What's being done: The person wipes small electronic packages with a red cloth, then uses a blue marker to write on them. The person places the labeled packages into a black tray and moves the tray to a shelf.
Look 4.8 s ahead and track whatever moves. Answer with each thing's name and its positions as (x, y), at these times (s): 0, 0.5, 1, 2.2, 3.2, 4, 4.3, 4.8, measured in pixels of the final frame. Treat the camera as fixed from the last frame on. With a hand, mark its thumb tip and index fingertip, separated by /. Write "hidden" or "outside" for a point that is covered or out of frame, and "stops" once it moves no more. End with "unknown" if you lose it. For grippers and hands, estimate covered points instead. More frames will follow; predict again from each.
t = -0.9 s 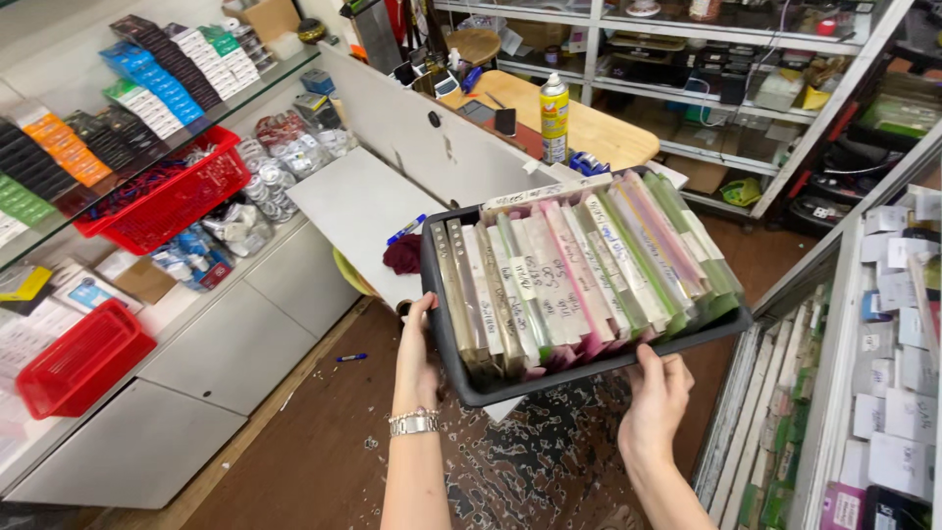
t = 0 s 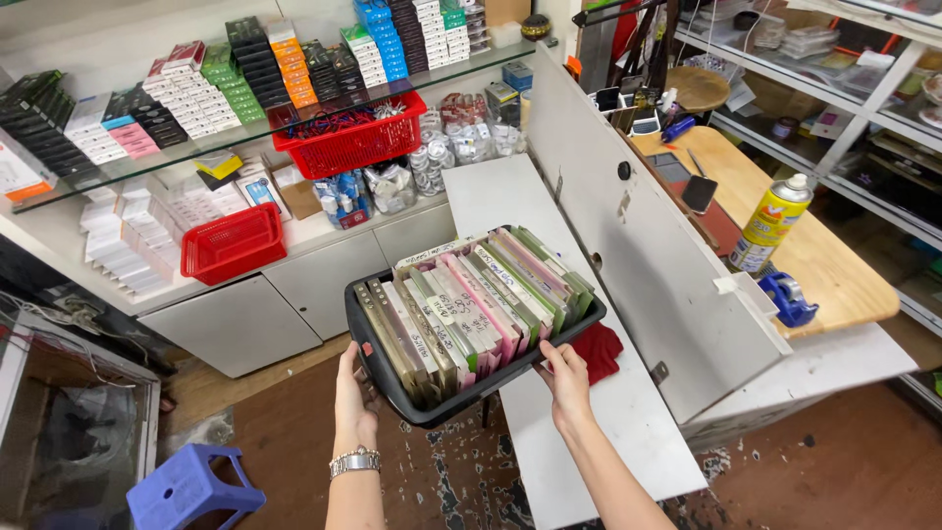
black plastic tray: (474, 324) (461, 232) (503, 213) stops
dark maroon cloth: (532, 289) (532, 289) (532, 289) (558, 259) (627, 410) (622, 394) stops
red cloth: (596, 352) (596, 352) (596, 352) (596, 352) (647, 449) (641, 440) stops
stack of packages with pale blue front: (542, 272) (542, 272) (542, 272) (542, 272) (542, 272) (542, 272) (542, 272) (576, 252)
left hand: (352, 345)/(377, 357) (381, 231)/(388, 240) (438, 207)/(446, 216) (562, 233)/(567, 250) (621, 336)/(623, 340) (509, 177)/(512, 180) (506, 163)/(509, 161) (512, 180)/(524, 175)
right hand: (546, 343)/(552, 362) (511, 248)/(514, 263) (539, 223)/(540, 235) (524, 239)/(549, 242) (621, 365)/(665, 394) (531, 197)/(538, 203) (537, 205)/(561, 196) (539, 200)/(570, 173)

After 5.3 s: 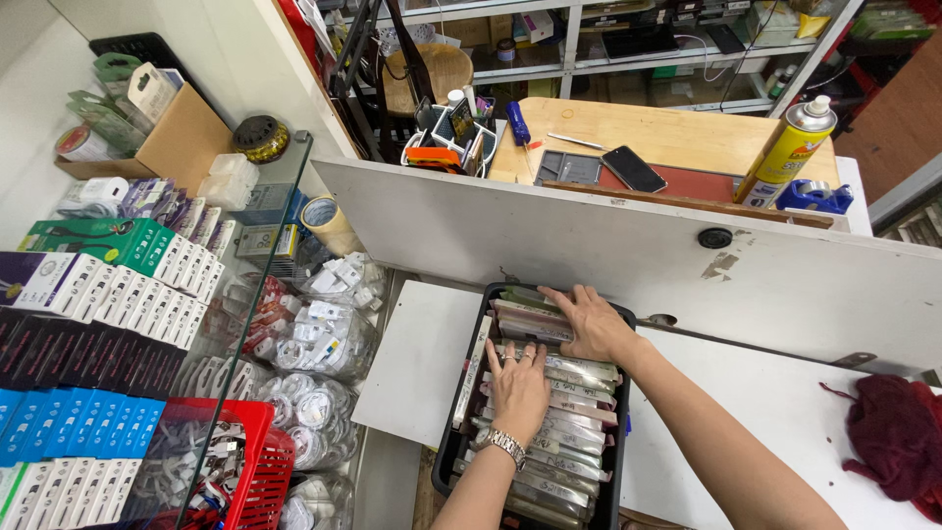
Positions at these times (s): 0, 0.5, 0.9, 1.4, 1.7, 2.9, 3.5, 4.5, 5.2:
stack of packages with pale blue front: (537, 318) (541, 313) (650, 328) (735, 400) (736, 405) (743, 401) stops
stack of packages with pink front: (567, 375) (567, 375) (567, 375) (567, 375) (567, 375) (548, 342) (544, 332) (548, 347) (572, 340)
left hand: (545, 377)/(540, 345) (546, 369)/(540, 344) (616, 326)/(633, 317) (719, 384)/(708, 376) (709, 365)/(673, 343) (496, 357)/(495, 344) (514, 350)/(502, 324) (517, 385)/(519, 362) (532, 372)/(520, 355)
right hand: (568, 351)/(544, 285) (572, 350)/(548, 280) (687, 359)/(722, 274) (760, 416)/(782, 391) (748, 398)/(795, 354) (582, 355)/(594, 313) (566, 322)/(584, 310) (571, 374)/(564, 308) (587, 367)/(584, 287)

